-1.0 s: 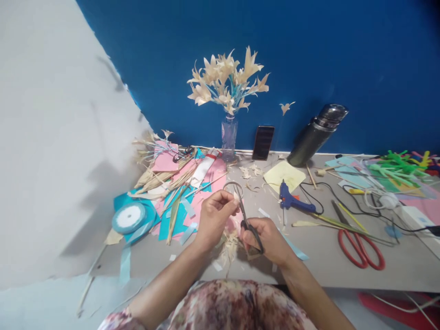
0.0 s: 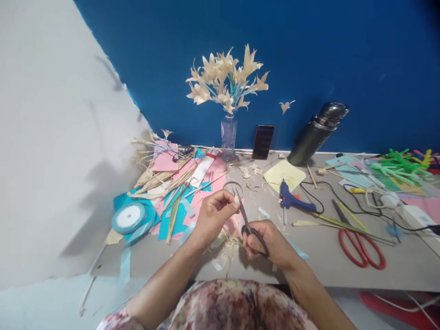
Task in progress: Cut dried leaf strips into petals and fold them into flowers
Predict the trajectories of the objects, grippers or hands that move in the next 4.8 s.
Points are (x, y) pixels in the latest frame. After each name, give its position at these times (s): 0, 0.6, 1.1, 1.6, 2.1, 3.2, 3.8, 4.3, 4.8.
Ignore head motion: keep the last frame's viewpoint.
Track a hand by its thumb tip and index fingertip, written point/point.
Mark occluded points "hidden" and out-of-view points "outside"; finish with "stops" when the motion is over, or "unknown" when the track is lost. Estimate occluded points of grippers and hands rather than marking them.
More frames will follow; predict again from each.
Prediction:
black-handled scissors: (245, 222) (244, 223) (244, 223) (244, 222) (268, 208) (305, 204) (306, 211) (255, 241) (253, 277)
small dried leaf petal: (236, 200) (236, 201) (236, 201) (235, 201) (240, 199) (251, 167) hidden hidden hidden
left hand: (240, 204)/(235, 207) (240, 206)/(235, 209) (240, 205)/(234, 209) (239, 206)/(234, 208) (244, 204)/(239, 208) (252, 167)/(247, 169) (245, 158)/(243, 163) (267, 236)/(266, 244) (264, 285)/(262, 296)
right hand: (244, 240)/(248, 251) (243, 240)/(247, 253) (241, 238)/(249, 253) (240, 237)/(250, 254) (247, 216)/(250, 216) (285, 212)/(287, 215) (293, 219)/(294, 224) (248, 257)/(250, 254) (256, 318)/(244, 287)

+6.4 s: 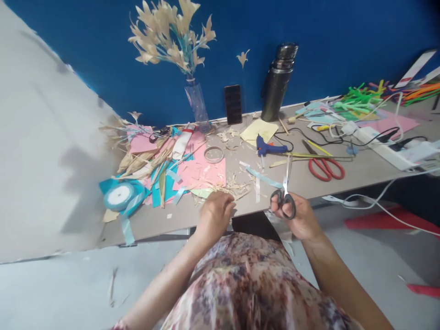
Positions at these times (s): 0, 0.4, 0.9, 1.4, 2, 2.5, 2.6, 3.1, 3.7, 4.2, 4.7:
black-handled scissors: (285, 188) (281, 191) (266, 170) (255, 160) (262, 173) (258, 177) (257, 180) (252, 180) (247, 157) (236, 147) (237, 150)
left hand: (233, 203)/(236, 204) (237, 194)/(237, 197) (230, 178)/(231, 185) (209, 176)/(210, 181) (188, 178)/(189, 188) (197, 188)/(200, 192) (190, 184)/(193, 185) (196, 181)/(199, 184) (193, 168)/(197, 168) (204, 161)/(204, 163) (208, 162)/(207, 165)
right hand: (279, 206)/(271, 204) (277, 205)/(271, 204) (258, 189)/(255, 182) (244, 176)/(249, 171) (252, 188)/(254, 181) (249, 190)/(251, 187) (249, 192)/(251, 188) (245, 190)/(247, 189) (243, 168)/(236, 169) (224, 164)/(229, 157) (225, 166)/(229, 160)

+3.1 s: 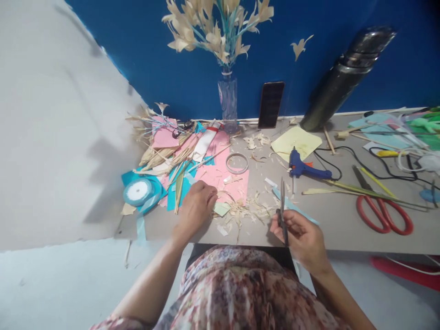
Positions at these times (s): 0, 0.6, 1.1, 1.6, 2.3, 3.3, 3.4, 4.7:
black-handled scissors: (282, 214) (286, 191) (271, 173) (272, 176) (264, 174) (282, 182) (280, 183) (256, 207)
pale dried leaf strip: hidden hidden (244, 182) (244, 192) (247, 189) (254, 176) (236, 184) (238, 187)
left hand: (214, 194)/(217, 197) (214, 183)/(219, 183) (229, 181)/(229, 184) (236, 189)/(232, 188) (245, 195)/(241, 194) (250, 189)/(249, 182) (241, 187)/(239, 180) (237, 187)/(234, 194)
right hand: (272, 227)/(274, 222) (280, 210)/(266, 199) (253, 192)/(260, 181) (253, 195)/(259, 185) (246, 193)/(252, 183) (258, 191)/(265, 188) (264, 198)/(265, 193) (255, 225)/(259, 228)

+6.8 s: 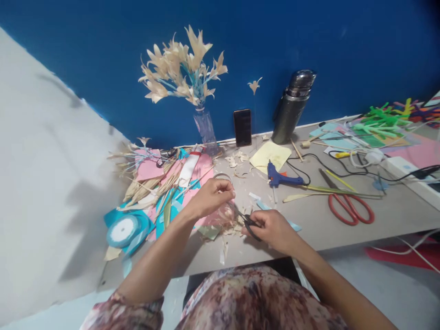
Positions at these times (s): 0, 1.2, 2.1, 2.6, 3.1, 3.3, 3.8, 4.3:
black-handled scissors: (245, 218) (283, 176) (251, 183) (226, 209) (229, 210) (230, 209) (230, 213) (257, 183)
pale dried leaf strip: (232, 198) (239, 195) (215, 189) (206, 188) (212, 189) (214, 189) (212, 191) (231, 201)
left hand: (238, 194)/(233, 200) (240, 192)/(237, 199) (216, 191)/(213, 199) (206, 186)/(203, 193) (211, 184)/(208, 190) (212, 184)/(209, 190) (211, 185)/(207, 192) (227, 200)/(224, 202)
right hand: (244, 228)/(259, 233) (258, 196)/(260, 191) (229, 197)/(236, 194) (221, 225)/(227, 230) (223, 227)/(234, 237) (225, 226)/(236, 238) (226, 227)/(238, 239) (235, 197)/(238, 192)

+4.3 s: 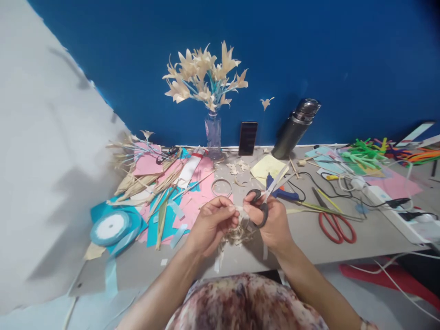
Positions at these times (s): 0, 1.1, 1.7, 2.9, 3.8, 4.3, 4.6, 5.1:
black-handled scissors: (265, 194) (233, 214) (233, 215) (233, 218) stops
pale dried leaf strip: (239, 209) (228, 196) stops
left hand: (238, 207)/(232, 209) (229, 196)/(226, 204) (229, 198)/(226, 206) (227, 200)/(225, 207) (228, 201)/(225, 202) stops
right hand: (243, 205)/(245, 201) (230, 232)/(232, 241) (230, 232)/(233, 244) (227, 235)/(237, 248) (235, 233)/(235, 247) (227, 235)/(237, 248) stops

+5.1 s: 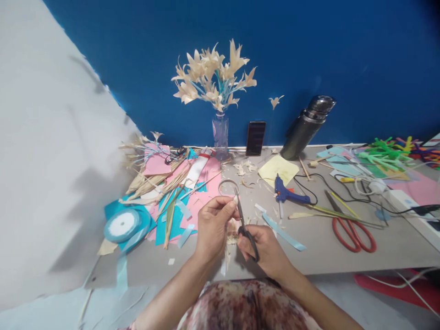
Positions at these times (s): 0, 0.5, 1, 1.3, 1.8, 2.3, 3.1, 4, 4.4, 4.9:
black-handled scissors: (243, 223) (242, 223) (243, 225) (245, 222) (265, 208) (263, 217) (273, 235) (240, 247) (259, 234) (274, 235)
pale dried leaf strip: (235, 200) (235, 200) (235, 201) (234, 200) (244, 229) (243, 238) (240, 232) (231, 225) (235, 233) (244, 241)
left hand: (236, 203)/(233, 205) (236, 203)/(233, 205) (237, 203)/(233, 207) (236, 205)/(232, 209) (246, 227)/(242, 224) (244, 239)/(240, 244) (243, 234)/(239, 237) (233, 227)/(230, 231) (236, 234)/(233, 235) (248, 244)/(244, 244)
right hand: (234, 239)/(246, 253) (234, 239)/(247, 254) (238, 242)/(248, 256) (239, 235)/(246, 251) (246, 221)/(248, 218) (248, 232)/(249, 231) (244, 233)/(248, 233) (234, 267)/(244, 280) (241, 249)/(245, 252) (250, 240)/(253, 238)

